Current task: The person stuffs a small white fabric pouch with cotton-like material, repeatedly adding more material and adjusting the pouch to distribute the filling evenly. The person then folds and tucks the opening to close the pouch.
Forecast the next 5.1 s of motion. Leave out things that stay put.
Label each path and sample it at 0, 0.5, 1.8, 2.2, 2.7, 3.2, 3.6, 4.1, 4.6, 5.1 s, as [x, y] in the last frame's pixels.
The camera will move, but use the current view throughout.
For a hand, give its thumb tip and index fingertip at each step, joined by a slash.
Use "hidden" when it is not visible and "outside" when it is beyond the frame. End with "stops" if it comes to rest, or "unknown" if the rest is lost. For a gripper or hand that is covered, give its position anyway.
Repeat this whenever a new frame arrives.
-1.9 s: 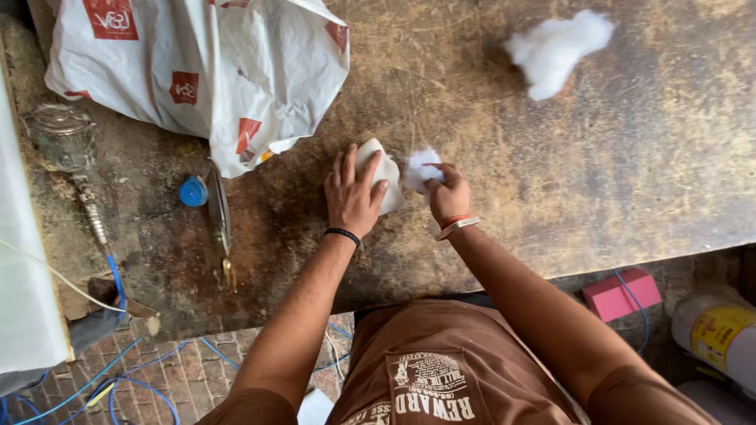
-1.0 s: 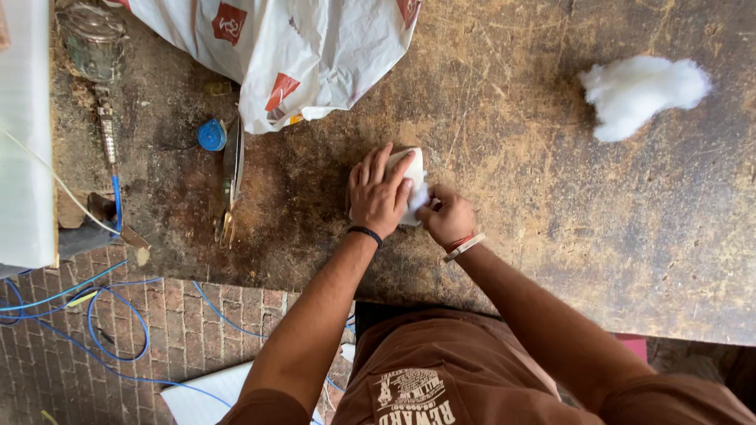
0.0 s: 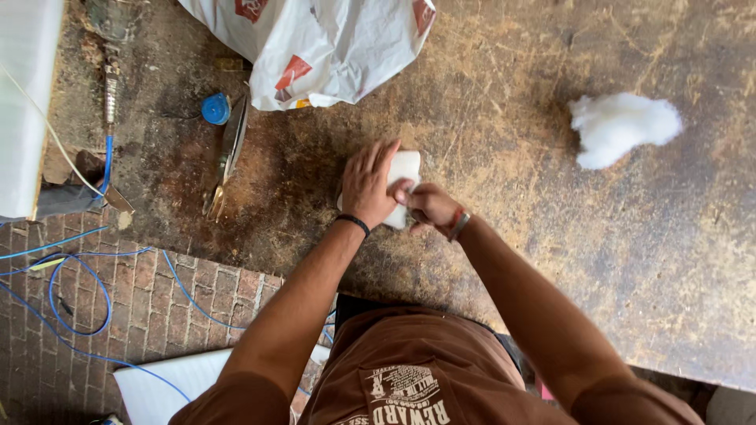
white and brown fabric pouch: [396, 187] [390, 189] [397, 207] [397, 207] [397, 207] [392, 188] [394, 189] [395, 194] stops
fluffy white cotton clump: [621, 126] [621, 126] [454, 163] [474, 163] [380, 101] [372, 91] stops
small cotton tuft: hidden hidden [508, 182] [499, 191] [487, 202] [422, 180] [422, 177] [427, 184] [427, 183] [412, 212]
left hand: [409, 178]/[394, 138] [402, 207]/[371, 153] [437, 171]/[444, 145] [445, 179]/[455, 142] [393, 141]/[372, 96] [397, 189]/[376, 150] [398, 191]/[379, 153] [403, 195]/[386, 158] [403, 195]/[387, 162] [407, 202]/[391, 163]
right hand: [396, 194]/[400, 208] [411, 184]/[407, 196] [510, 192]/[514, 178] [481, 185]/[491, 167] [494, 211]/[503, 203] [429, 188]/[421, 179] [437, 191]/[434, 184] [399, 217]/[397, 216] [405, 214]/[432, 181] [415, 184]/[402, 203]

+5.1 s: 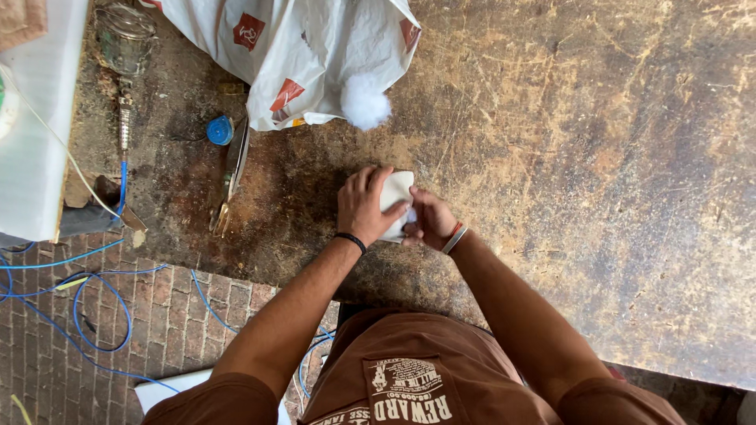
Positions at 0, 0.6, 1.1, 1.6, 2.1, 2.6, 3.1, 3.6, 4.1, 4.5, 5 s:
white and brown fabric pouch: [395, 203] [394, 203] [391, 197] [388, 199] [389, 195] [385, 199] [380, 197] [347, 221] [313, 236] [340, 259] [405, 308]
left hand: [406, 208]/[388, 169] [408, 210]/[386, 169] [408, 208]/[386, 166] [401, 194]/[386, 161] [406, 195]/[387, 161] [403, 194]/[384, 159] [402, 195]/[379, 156] [379, 239]/[333, 179] [360, 229]/[316, 196] [343, 238]/[324, 176] [414, 270]/[393, 212]
right hand: [411, 189]/[401, 208] [418, 210]/[398, 217] [411, 227]/[409, 217] [406, 188]/[401, 206] [400, 198]/[391, 211] [405, 206]/[417, 191] [400, 190]/[400, 200] [379, 219]/[378, 207] [338, 229]/[354, 223] [384, 274]/[396, 246] [460, 298]/[451, 266]

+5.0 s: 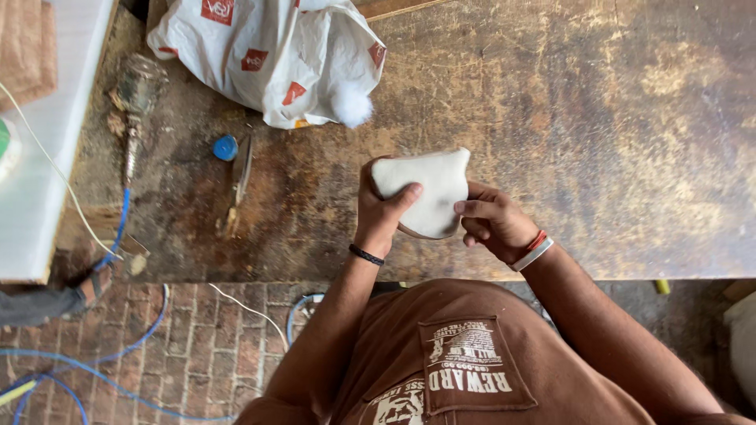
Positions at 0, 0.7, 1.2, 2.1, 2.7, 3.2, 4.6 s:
white and brown fabric pouch: [423, 192] [455, 177] [469, 174] [462, 181] [453, 187] [463, 194] [491, 173]
left hand: [420, 189]/[393, 160] [460, 211]/[440, 160] [482, 200]/[462, 154] [476, 201]/[461, 163] [472, 201]/[455, 173] [457, 198]/[442, 155] [481, 233]/[464, 148]
right hand: [459, 207]/[445, 195] [472, 198]/[471, 183] [488, 196]/[493, 157] [482, 188]/[475, 145] [486, 197]/[482, 162] [488, 214]/[482, 156] [527, 184]/[504, 158]

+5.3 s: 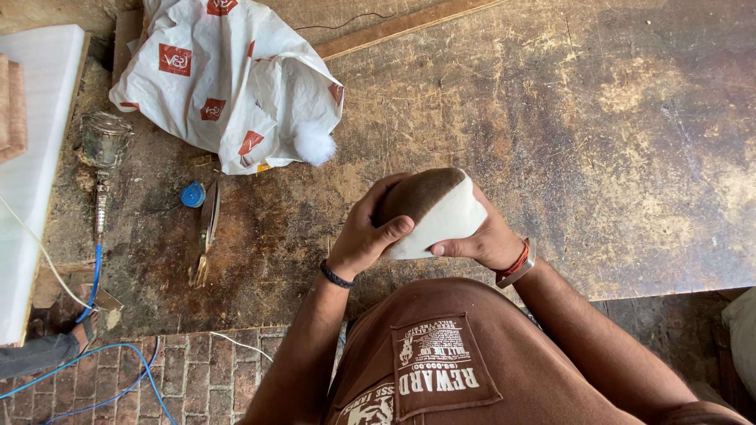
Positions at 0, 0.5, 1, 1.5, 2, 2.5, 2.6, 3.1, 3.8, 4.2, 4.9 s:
white and brown fabric pouch: [430, 213] [421, 221] [422, 200] [404, 188] [392, 263] [396, 260] [395, 261] [396, 270] [397, 273] [392, 273] [390, 261]
left hand: [403, 229]/[402, 172] [438, 249]/[412, 190] [432, 233]/[404, 192] [406, 238]/[395, 187] [390, 255]/[386, 236] [396, 267]/[389, 235] [394, 270]/[388, 237] [397, 272]/[389, 238] [399, 275]/[390, 243] [401, 276]/[375, 243] [368, 267]/[366, 241]
right hand: [436, 249]/[438, 182] [430, 251]/[425, 193] [434, 252]/[422, 241] [415, 225]/[419, 228] [416, 279]/[409, 267] [444, 255]/[432, 273] [442, 253]/[413, 252] [422, 258]/[400, 258] [410, 269]/[404, 287] [447, 263]/[431, 265] [418, 277]/[415, 277]

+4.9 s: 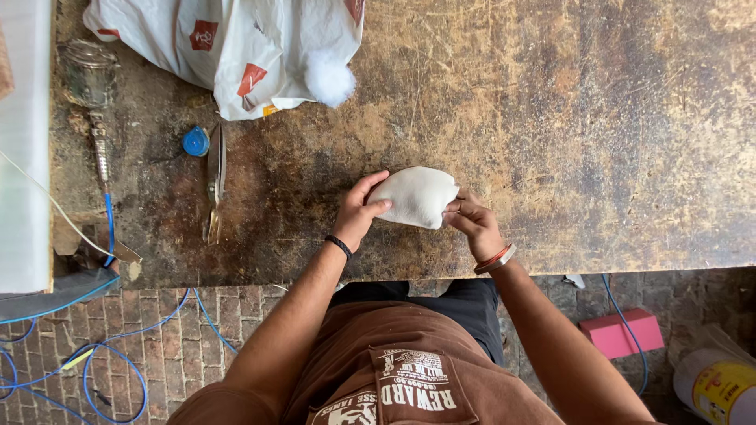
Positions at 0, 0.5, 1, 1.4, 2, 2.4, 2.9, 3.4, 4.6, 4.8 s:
white and brown fabric pouch: [415, 197] [425, 193] [440, 204] [467, 217] [423, 226] [433, 215] [442, 195] [470, 201] [482, 199] [521, 154]
left hand: [390, 204]/[388, 174] [379, 204]/[392, 163] [411, 216]/[410, 159] [444, 263]/[438, 178] [428, 256]/[397, 215] [449, 238]/[407, 239] [458, 220]/[409, 224] [474, 234]/[451, 152] [449, 225]/[452, 165] [446, 233]/[449, 191]
right hand: [447, 216]/[443, 216] [462, 225]/[450, 206] [471, 235]/[460, 240] [486, 212]/[446, 238] [463, 258]/[469, 225] [470, 257]/[475, 234] [516, 226]/[507, 206] [480, 254]/[477, 148] [497, 213]/[489, 157] [571, 158]/[526, 132]

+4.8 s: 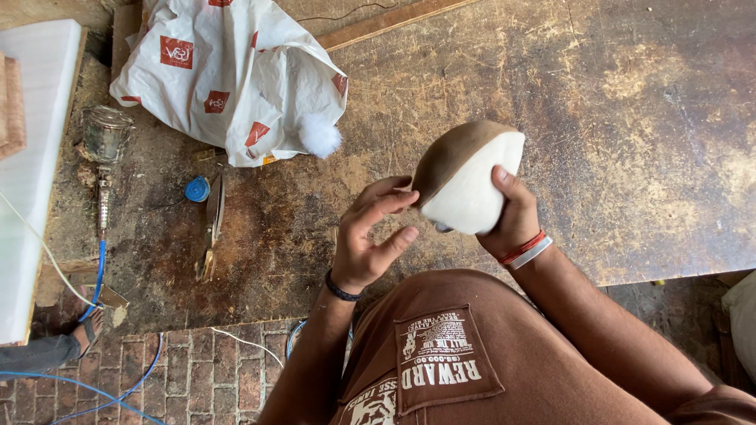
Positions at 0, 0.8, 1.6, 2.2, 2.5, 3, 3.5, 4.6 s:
white and brown fabric pouch: [468, 177] [415, 222] [402, 248] [397, 247] [392, 243] [381, 239] [372, 247] [369, 255]
left hand: [412, 230]/[412, 197] [406, 208]/[389, 183] [383, 234]/[370, 228] [402, 248]/[393, 241] [389, 235]/[390, 219] [394, 237]/[391, 226] [380, 236]/[372, 228] [369, 243]/[366, 249]
right hand: [499, 172]/[471, 165] [410, 224]/[414, 194] [417, 283]/[421, 256] [422, 285]/[410, 257] [413, 268]/[407, 248] [399, 264]/[401, 253] [391, 266]/[393, 256] [385, 264]/[384, 262]

